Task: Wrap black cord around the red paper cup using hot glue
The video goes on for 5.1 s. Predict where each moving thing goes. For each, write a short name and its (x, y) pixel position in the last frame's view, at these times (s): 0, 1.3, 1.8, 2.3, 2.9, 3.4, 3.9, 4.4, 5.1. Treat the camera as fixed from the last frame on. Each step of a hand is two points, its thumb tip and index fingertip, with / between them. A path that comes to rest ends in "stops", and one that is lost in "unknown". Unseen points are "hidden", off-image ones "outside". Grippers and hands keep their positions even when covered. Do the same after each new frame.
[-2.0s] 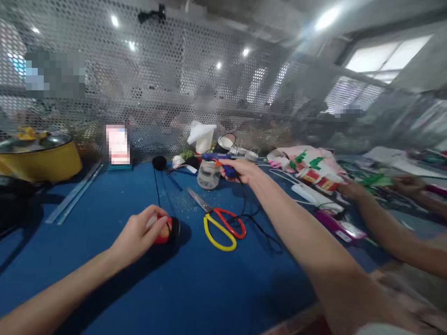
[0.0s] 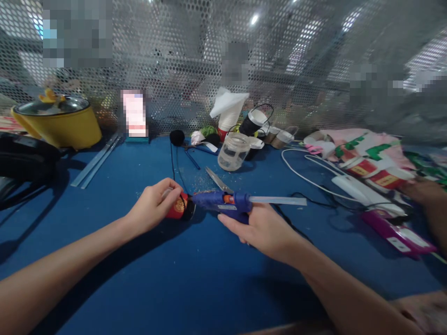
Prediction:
blue hot glue gun: (225, 203) (226, 211) (226, 203) (227, 199) (226, 196) (229, 200) (225, 212) (227, 200) (228, 188)
right hand: (221, 215)/(222, 219) (222, 223)/(224, 224) (223, 215)/(229, 222) (224, 214)/(237, 226) (223, 211)/(239, 225) (225, 214)/(236, 225) (224, 226)/(224, 228) (224, 213)/(236, 227) (225, 205)/(236, 215)

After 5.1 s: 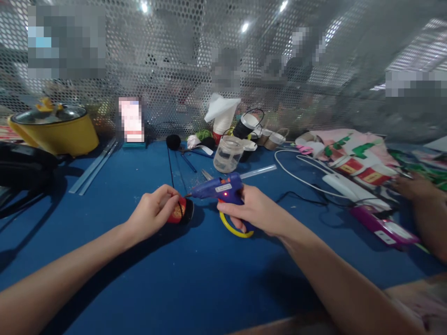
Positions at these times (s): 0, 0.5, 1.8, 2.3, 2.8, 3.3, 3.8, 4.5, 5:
red paper cup: (179, 210) (173, 201) (176, 207) (178, 209) (180, 213) (182, 215) (182, 215) (165, 193) (166, 193)
blue hot glue gun: (222, 190) (223, 183) (239, 140) stops
black cord: (171, 177) (166, 171) (166, 174) (190, 186) (194, 186) (192, 192) (189, 194) (176, 176) (172, 170)
left hand: (178, 197)/(178, 201) (171, 189)/(171, 192) (172, 195)/(174, 198) (177, 192)/(179, 191) (182, 198)/(180, 198) (183, 207)/(182, 203) (181, 207)/(181, 205) (163, 174)/(161, 174) (165, 179)/(163, 173)
right hand: (220, 206)/(232, 215) (223, 195)/(227, 199) (197, 163)/(197, 180) (187, 171)/(190, 178) (192, 168)/(194, 177) (188, 176)/(191, 186) (185, 185)/(188, 193) (182, 185)/(183, 187) (179, 198)/(180, 194)

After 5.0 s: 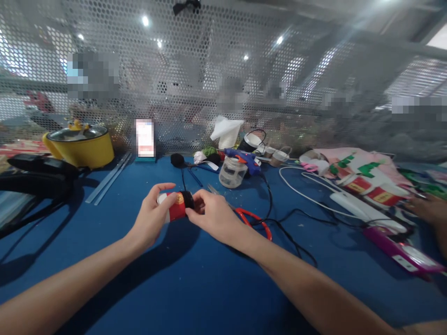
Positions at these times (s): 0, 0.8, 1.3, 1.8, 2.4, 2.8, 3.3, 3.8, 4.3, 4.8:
red paper cup: (177, 205) (188, 217) (192, 227) (189, 224) stops
blue hot glue gun: (243, 158) (243, 158) (243, 158) (244, 158) (253, 157) (230, 210) (229, 220) (230, 225) stops
black cord: (184, 183) (185, 187) (187, 195) (183, 191) stops
left hand: (177, 192)/(175, 186) (191, 203)/(193, 199) (194, 218)/(197, 219) (192, 213)/(192, 216) (191, 209)/(190, 214) stops
right hand: (189, 210)/(190, 206) (209, 209)/(210, 213) (211, 200)/(193, 208) (242, 154)/(245, 165) (248, 175)/(239, 167) (226, 227)/(232, 236) (225, 234)/(232, 240) (226, 239)/(231, 244) stops

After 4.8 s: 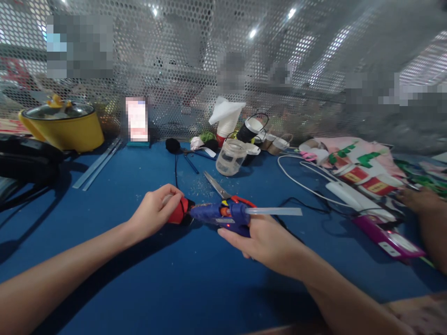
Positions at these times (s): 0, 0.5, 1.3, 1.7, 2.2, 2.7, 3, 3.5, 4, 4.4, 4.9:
blue hot glue gun: (223, 215) (225, 210) (224, 215) (221, 218) (222, 203) (222, 205) (223, 207) (222, 203) (222, 200) (222, 199) (223, 204)
right hand: (221, 227)/(221, 231) (222, 223)/(226, 232) (222, 228)/(229, 241) (220, 231)/(227, 242) (220, 216)/(221, 220) (222, 218)/(225, 226) (221, 218)/(224, 224) (219, 216)/(223, 224) (219, 215)/(229, 226) (220, 215)/(231, 228) (220, 218)/(222, 223)

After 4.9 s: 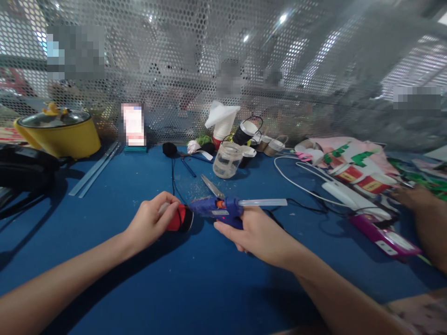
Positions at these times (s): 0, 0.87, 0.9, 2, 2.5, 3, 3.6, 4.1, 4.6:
red paper cup: (178, 217) (179, 218) (179, 218) (178, 213) (179, 211) (186, 225) (176, 219) (185, 227) (186, 227)
blue hot glue gun: (219, 209) (233, 194) (235, 189) (241, 147) stops
black cord: (173, 183) (174, 184) (175, 183) (172, 182) (172, 180) (188, 202) (198, 202) stops
left hand: (177, 204)/(178, 208) (178, 205)/(178, 208) (178, 205)/(178, 208) (175, 201)/(176, 204) (175, 200)/(176, 201) (183, 217)/(187, 213) (181, 196)/(178, 201) (186, 213)/(186, 213) (183, 218)/(186, 215)
right hand: (217, 223)/(219, 228) (228, 211)/(230, 217) (230, 206)/(232, 212) (251, 152)/(247, 149) (195, 233)/(202, 248) (183, 194)/(183, 197) (200, 183)/(200, 188) (198, 183)/(199, 189) (194, 189)/(196, 197)

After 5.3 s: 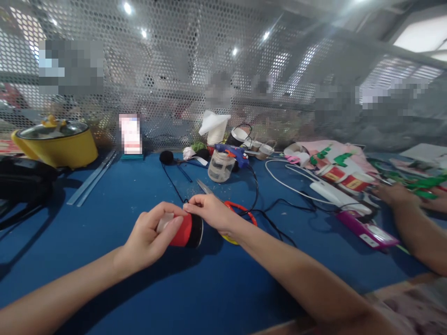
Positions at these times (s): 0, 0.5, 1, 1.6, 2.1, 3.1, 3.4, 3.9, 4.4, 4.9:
red paper cup: (183, 230) (170, 211) (169, 213) (170, 211) (172, 211) (176, 216) (176, 218) (176, 217) (174, 217) (173, 215)
blue hot glue gun: (233, 153) (233, 153) (233, 153) (233, 153) (233, 153) (233, 153) (233, 151) (225, 177) (212, 208) (211, 212)
black cord: (186, 203) (174, 187) (173, 189) (171, 188) stops
left hand: (179, 220)/(183, 218) (168, 188)/(169, 191) (170, 191)/(172, 193) (170, 192)/(173, 193) (175, 195)/(179, 186) (179, 209)/(179, 208) (179, 210)/(178, 210) (176, 206)/(176, 210) (174, 202)/(173, 206) (173, 201)/(172, 206)
right hand: (184, 205)/(188, 213) (194, 188)/(195, 200) (176, 222)/(189, 217) (182, 215)/(189, 214) (191, 215)/(197, 217) (240, 144)/(244, 156) (231, 153)/(234, 159) (224, 197)/(220, 192) (212, 222)/(220, 229) (213, 224)/(214, 230)

